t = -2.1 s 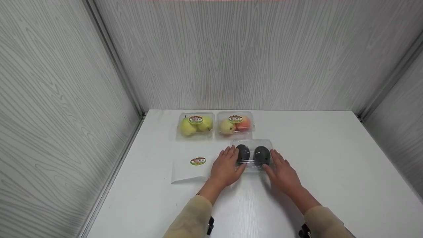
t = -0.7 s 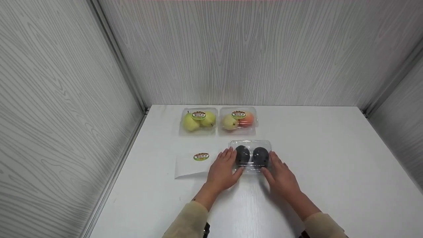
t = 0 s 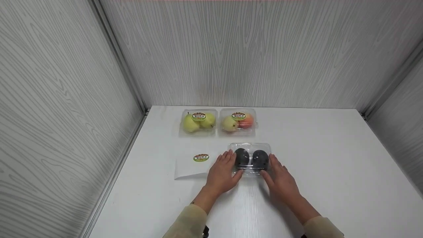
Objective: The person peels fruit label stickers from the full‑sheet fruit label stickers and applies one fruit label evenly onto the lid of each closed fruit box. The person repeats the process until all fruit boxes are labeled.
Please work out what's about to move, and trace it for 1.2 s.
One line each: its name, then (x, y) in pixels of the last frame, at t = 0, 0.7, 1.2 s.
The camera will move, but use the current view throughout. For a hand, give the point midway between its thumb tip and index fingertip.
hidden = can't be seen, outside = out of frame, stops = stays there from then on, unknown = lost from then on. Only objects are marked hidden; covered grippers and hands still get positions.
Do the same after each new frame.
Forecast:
left hand: (236, 158) (221, 147) (201, 142)
right hand: (264, 160) (259, 156) (245, 154)

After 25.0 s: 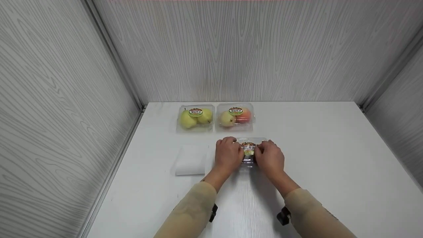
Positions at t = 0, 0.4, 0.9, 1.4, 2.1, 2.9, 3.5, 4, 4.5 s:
left hand: (236, 145) (236, 145) (236, 145) (237, 143) (235, 136) stops
right hand: (254, 145) (254, 146) (254, 146) (255, 142) (255, 135) (254, 137) stops

